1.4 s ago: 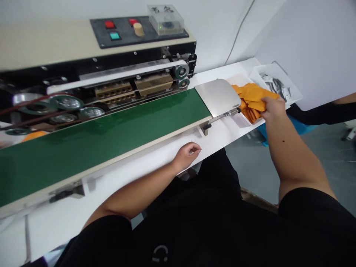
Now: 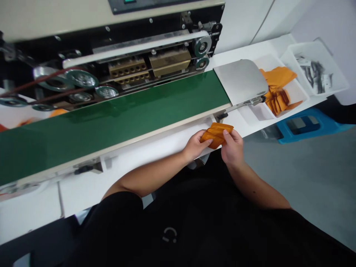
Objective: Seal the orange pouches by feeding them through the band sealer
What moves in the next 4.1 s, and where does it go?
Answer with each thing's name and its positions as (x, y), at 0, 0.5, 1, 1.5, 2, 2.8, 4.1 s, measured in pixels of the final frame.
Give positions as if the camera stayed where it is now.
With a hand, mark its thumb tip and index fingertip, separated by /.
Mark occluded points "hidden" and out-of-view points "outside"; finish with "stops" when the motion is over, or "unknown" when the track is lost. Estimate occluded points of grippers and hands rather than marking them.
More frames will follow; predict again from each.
orange pouch: hidden hidden (270, 81) (220, 59) (198, 67) (151, 81) (151, 81)
right hand: (222, 130)/(221, 128) (229, 129)/(224, 127) (272, 74)/(268, 84) (224, 67)/(228, 65) (209, 64)/(213, 64) (223, 129)/(222, 130) (240, 84)/(248, 83)

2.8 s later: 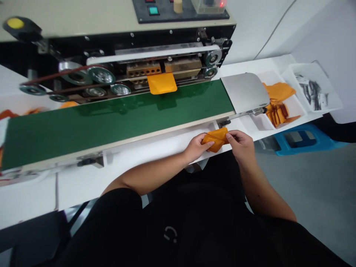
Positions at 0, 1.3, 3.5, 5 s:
orange pouch: hidden (242, 88) (133, 89) (133, 89)
right hand: (225, 135)/(224, 136) (245, 94)/(252, 94) unknown

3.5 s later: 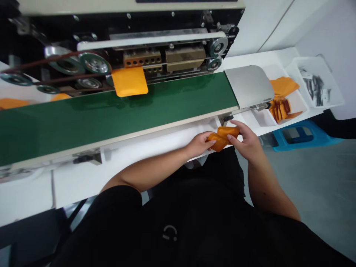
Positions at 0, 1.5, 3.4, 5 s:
orange pouch: hidden (221, 66) (109, 87) hidden
orange pouch: hidden (218, 142) hidden (136, 79)
left hand: (220, 142)/(219, 139) (219, 141)/(219, 139) (214, 131)/(215, 134) (215, 130)/(214, 133)

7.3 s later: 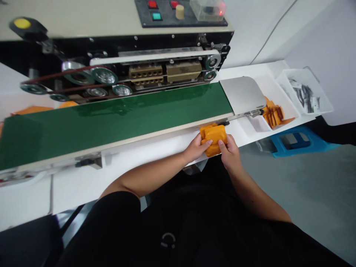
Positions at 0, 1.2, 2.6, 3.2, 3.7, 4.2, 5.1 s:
orange pouch: hidden (232, 75) (163, 86) (163, 86) (163, 86) (163, 86) hidden
orange pouch: hidden hidden hidden (221, 137) (241, 91) (220, 77) (177, 83)
right hand: (218, 141)/(217, 135) (237, 82)/(243, 81) (213, 149)/(220, 137) (225, 142)/(225, 138) (245, 96)/(248, 99) (224, 82)/(226, 82) (215, 145)/(221, 138)

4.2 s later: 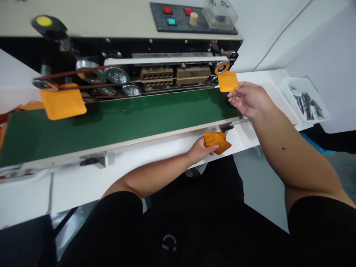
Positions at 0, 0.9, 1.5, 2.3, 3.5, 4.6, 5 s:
stack of orange pouches: (217, 142) (215, 142) (210, 138) (213, 139) (213, 140) hidden hidden
orange pouch: (228, 82) (185, 86) (185, 86) (185, 86) (185, 86) hidden hidden
orange pouch: hidden hidden (222, 141) (235, 82) (179, 87) stops
orange pouch: hidden hidden hidden hidden hidden (249, 101) (241, 83)
right hand: (230, 87)/(233, 87) (219, 148)/(224, 142) (226, 143)/(230, 142) (237, 87)/(242, 88) (220, 145)/(223, 143) (242, 106)/(246, 100) (241, 90)/(242, 89)

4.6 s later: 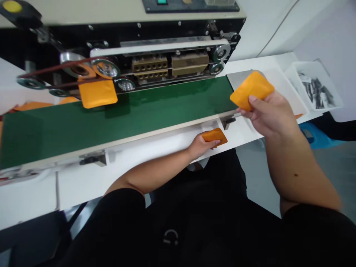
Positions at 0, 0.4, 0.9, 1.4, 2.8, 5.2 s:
orange pouch: (251, 90) (243, 71) (223, 69) (199, 75) (199, 75) hidden
orange pouch: (215, 137) (212, 137) (211, 138) (209, 133) hidden (106, 81)
left hand: (222, 141)/(219, 136) (221, 141)/(219, 135) (221, 141)/(220, 135) (215, 133)/(215, 134) (222, 146)/(220, 141) (221, 139)/(216, 140)
right hand: (244, 96)/(248, 89) (243, 78)/(244, 77) (223, 69)/(229, 76) (235, 115)/(236, 114) (253, 87)/(257, 90) unknown

